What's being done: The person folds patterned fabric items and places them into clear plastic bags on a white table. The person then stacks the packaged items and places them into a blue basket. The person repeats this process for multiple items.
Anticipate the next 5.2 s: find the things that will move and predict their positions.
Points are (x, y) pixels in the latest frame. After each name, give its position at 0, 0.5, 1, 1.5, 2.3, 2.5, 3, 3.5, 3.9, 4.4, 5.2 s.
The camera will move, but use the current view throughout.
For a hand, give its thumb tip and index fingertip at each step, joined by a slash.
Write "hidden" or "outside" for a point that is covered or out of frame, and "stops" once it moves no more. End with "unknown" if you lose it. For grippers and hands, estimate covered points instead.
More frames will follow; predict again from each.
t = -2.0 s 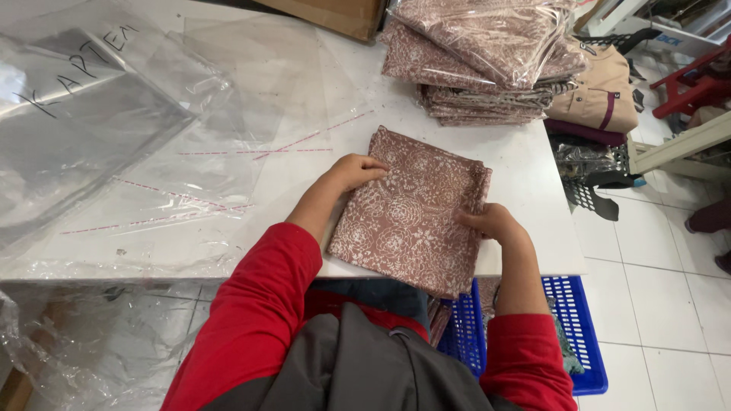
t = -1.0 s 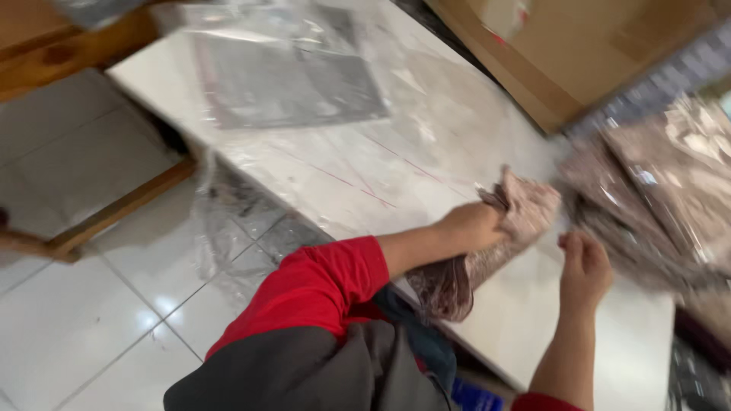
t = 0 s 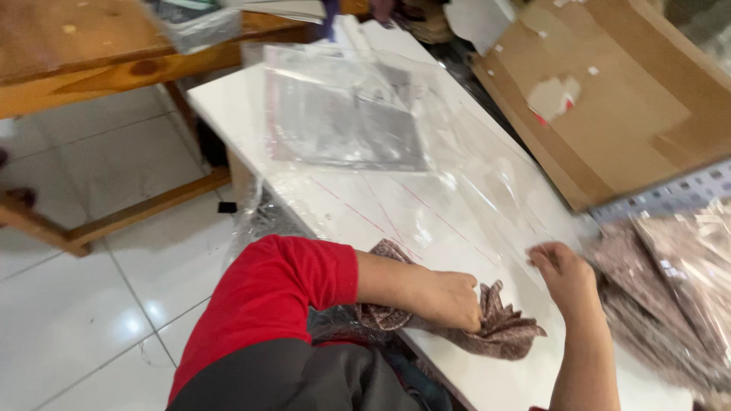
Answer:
pink-brown patterned fabric: (457, 314) (494, 318) (476, 339) (495, 292) (489, 278) (488, 297) (504, 264) (484, 287) (481, 278) (493, 283) (528, 313)
clear plastic bag: (493, 205) (516, 239) (530, 271) (531, 296) (547, 278) (558, 286) (551, 259) (548, 265) (547, 258) (567, 290) (569, 303)
left hand: (457, 326)/(457, 325) (501, 329)/(500, 327) (481, 344)/(484, 347) (486, 285)/(501, 283) (510, 268)/(516, 261) (515, 275)/(524, 268) (512, 245)/(518, 256) (531, 264)/(528, 265) (531, 267)/(530, 261) (536, 337)/(534, 332) (498, 384)/(512, 362)
right hand: (536, 256)/(538, 251) (583, 288)/(589, 280) (625, 264)/(634, 260) (572, 318)/(568, 307) (571, 284)/(575, 278) (563, 269)/(567, 258) (539, 255)/(545, 245) (553, 263)/(557, 250) (562, 274)/(566, 263) (566, 319)/(572, 309) (568, 355)/(575, 344)

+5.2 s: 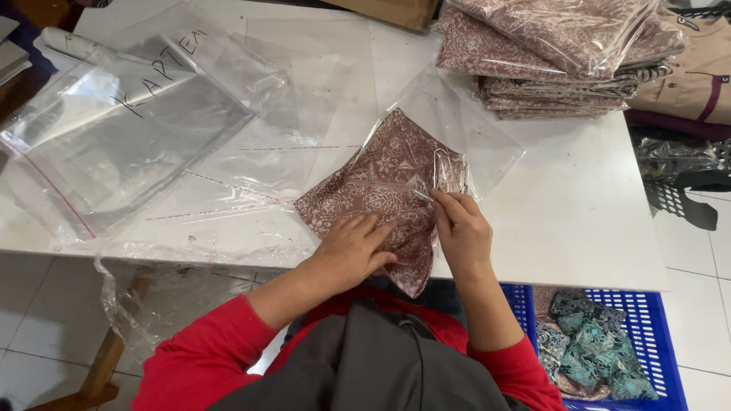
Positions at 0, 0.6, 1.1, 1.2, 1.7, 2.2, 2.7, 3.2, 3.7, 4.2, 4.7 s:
pink-brown patterned fabric: (386, 196) (389, 202) (387, 199) (387, 198) (402, 202) (405, 198) (409, 193) (409, 192) (409, 199) (420, 198) (423, 201)
clear plastic bag: (440, 143) (447, 143) (465, 142) (466, 142) (466, 153) (469, 151) (470, 152) (476, 151) (484, 155) (479, 155) (465, 153)
left hand: (400, 275)/(405, 245) (443, 209)/(449, 183) (434, 179)/(433, 176) (437, 179)/(441, 170) (466, 225)/(485, 208) (450, 221)/(463, 192) (467, 189)/(473, 172) (477, 178)/(477, 171) (489, 211)/(506, 192) (466, 197)/(477, 166) (448, 196)/(446, 160)
right hand: (436, 203)/(434, 190) (434, 214)/(435, 202) (435, 218)/(435, 206) (436, 219)/(436, 207) (435, 226)/(433, 213) (443, 226)/(442, 212) (439, 229)/(438, 214) (442, 229)/(442, 215) (445, 235)/(444, 220) (447, 235)/(445, 223) (438, 244)/(441, 225)

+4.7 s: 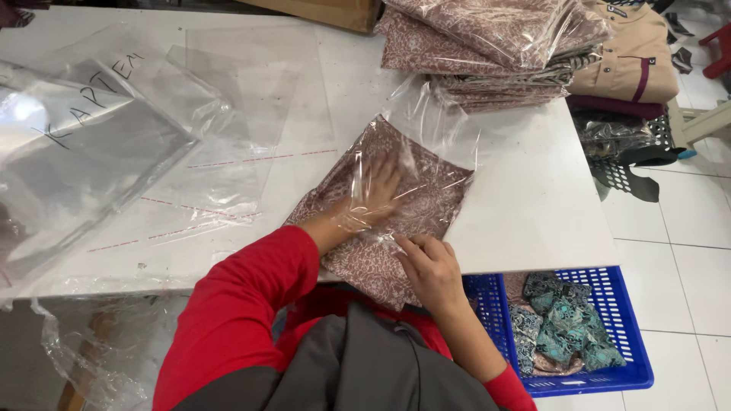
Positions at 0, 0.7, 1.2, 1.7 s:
clear plastic bag: (413, 162) (398, 179) (401, 171) (409, 163)
left hand: (410, 203)/(405, 167) (361, 306)/(384, 270) (400, 286)/(418, 259) (417, 265)/(431, 244)
right hand: (398, 255)/(398, 236) (423, 268)/(428, 256) (437, 264)/(444, 260) (448, 263)/(454, 260)

